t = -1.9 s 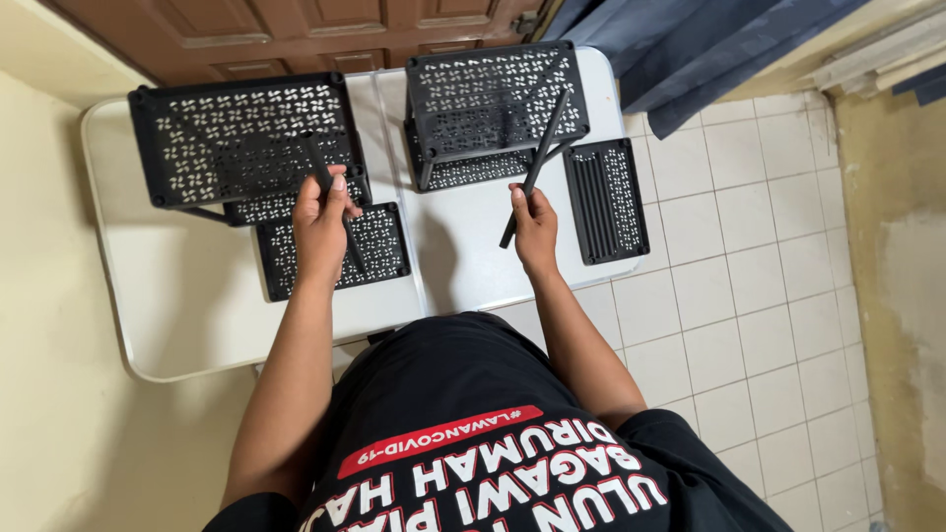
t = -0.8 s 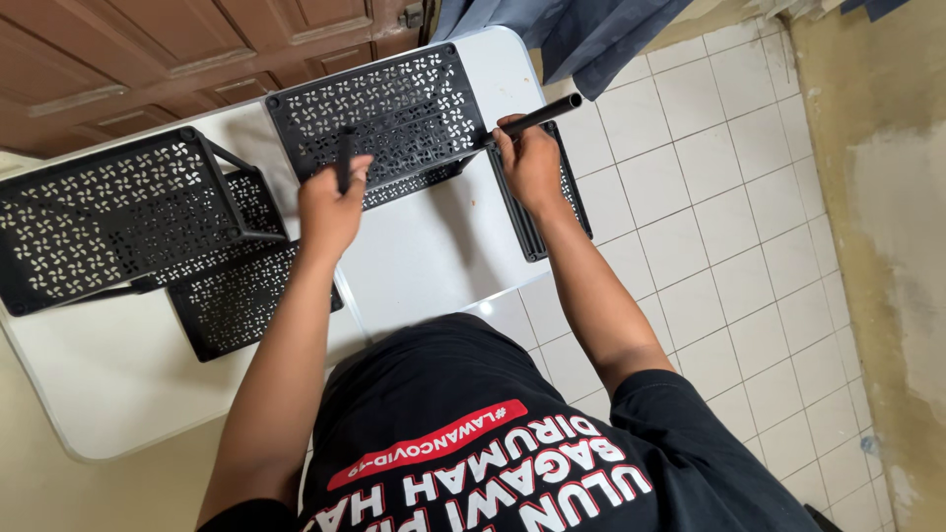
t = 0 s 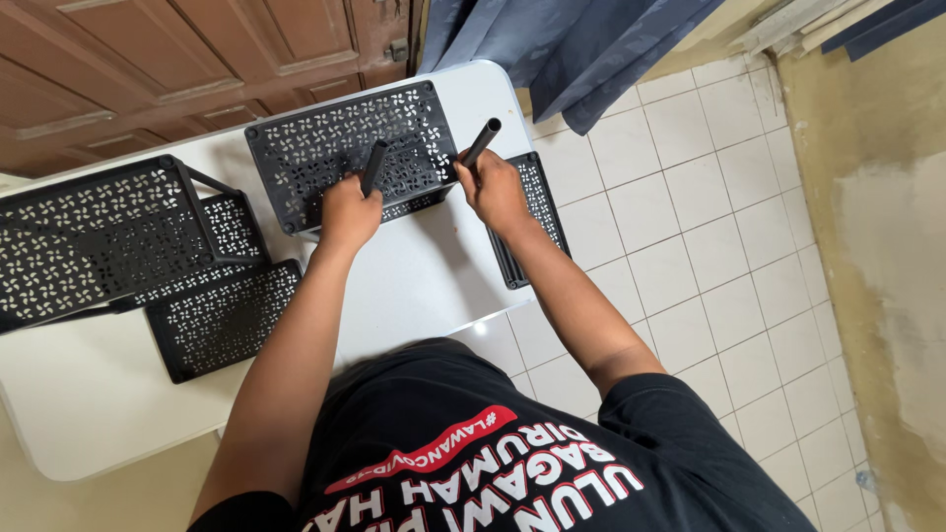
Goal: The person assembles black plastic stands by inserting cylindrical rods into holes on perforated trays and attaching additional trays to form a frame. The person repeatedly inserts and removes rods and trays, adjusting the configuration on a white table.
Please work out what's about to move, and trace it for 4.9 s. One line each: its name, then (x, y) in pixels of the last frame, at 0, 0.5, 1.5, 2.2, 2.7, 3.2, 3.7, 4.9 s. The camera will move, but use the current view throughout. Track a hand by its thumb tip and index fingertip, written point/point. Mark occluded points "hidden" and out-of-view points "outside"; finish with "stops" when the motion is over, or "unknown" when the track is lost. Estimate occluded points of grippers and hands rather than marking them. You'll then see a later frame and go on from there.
black perforated tray stand: (352, 155) (352, 151) (414, 202) (406, 228) (426, 253) (427, 235) stops
black cylindrical rod: (477, 145) (477, 140) (541, 203) (538, 222) (554, 264) stops
black cylindrical rod: (370, 174) (318, 202) (240, 306) (258, 276) (355, 248) (373, 201) (369, 192) (383, 208)
left hand: (374, 189)/(373, 184) (333, 205)/(342, 178) (272, 294)/(272, 269) (291, 270)/(292, 249) (369, 250)/(367, 220) (365, 267)/(331, 237) stops
right hand: (457, 164)/(462, 160) (438, 182)/(465, 175) (455, 232)/(448, 246) (449, 260)/(457, 276) (333, 278)/(333, 251) (383, 186)/(381, 179) (376, 173)/(374, 168) (376, 187)/(380, 184)

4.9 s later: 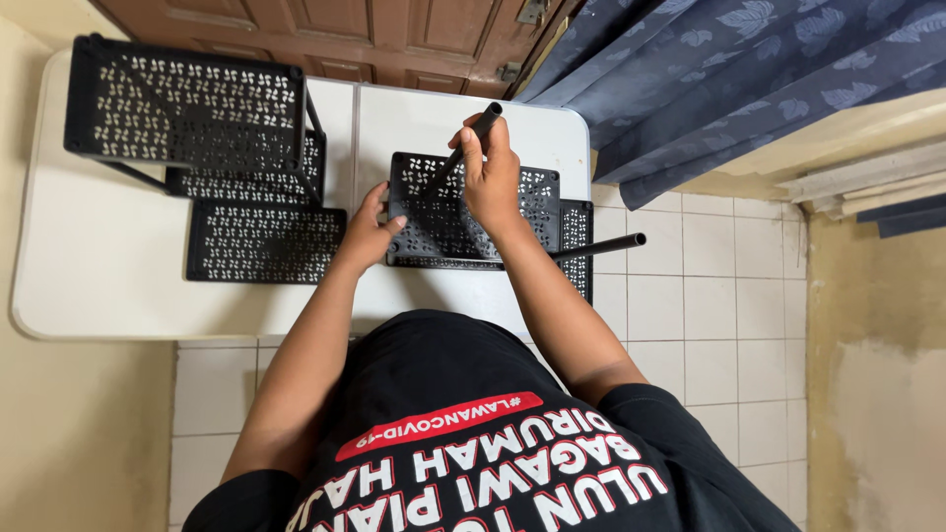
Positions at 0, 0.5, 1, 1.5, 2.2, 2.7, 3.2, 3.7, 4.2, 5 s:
black cylindrical rod: (461, 149) (459, 149) (460, 151) (479, 153) (463, 162) (459, 163) (459, 166) (455, 167) (455, 167) (461, 172)
left hand: (403, 220)/(383, 180) (408, 222)/(392, 179) (407, 223)/(395, 186) (402, 221)/(389, 187) (400, 221)/(391, 188) (401, 222)/(392, 191) (400, 225)/(391, 195) (402, 223)/(395, 194) stops
right hand: (465, 128)/(467, 129) (465, 127)/(467, 131) (468, 129)/(470, 134) (504, 127)/(500, 130) (488, 140)/(487, 142) (482, 141)/(483, 142) (488, 145)/(487, 149) (487, 145)/(486, 149) (490, 147)/(488, 152) (499, 150)/(496, 157)

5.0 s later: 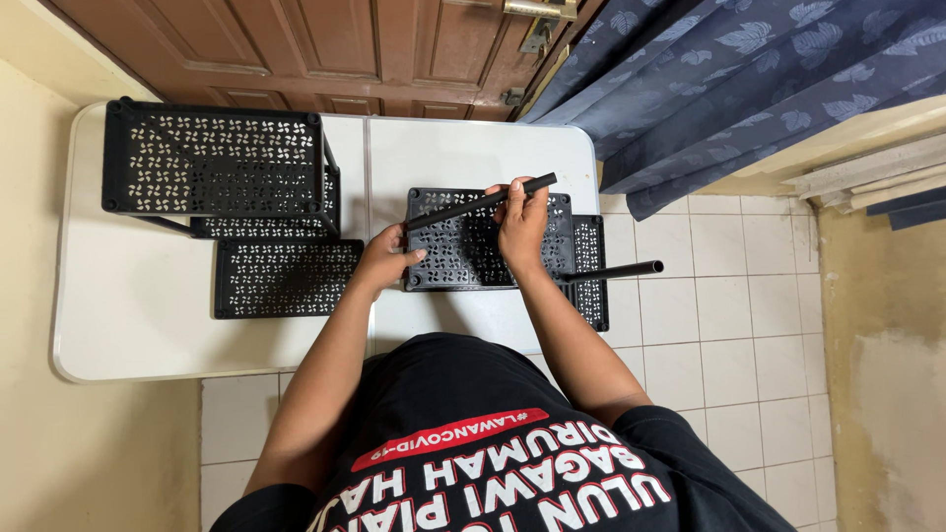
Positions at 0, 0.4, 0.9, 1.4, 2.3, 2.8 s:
black cylindrical rod: (480, 202) (481, 202) (479, 204) (477, 205) (469, 212) (460, 213)
right hand: (517, 180)/(513, 186) (520, 181)/(515, 187) (520, 183)/(515, 190) (518, 184)/(513, 192) (509, 185)/(503, 192) (492, 187)/(487, 193)

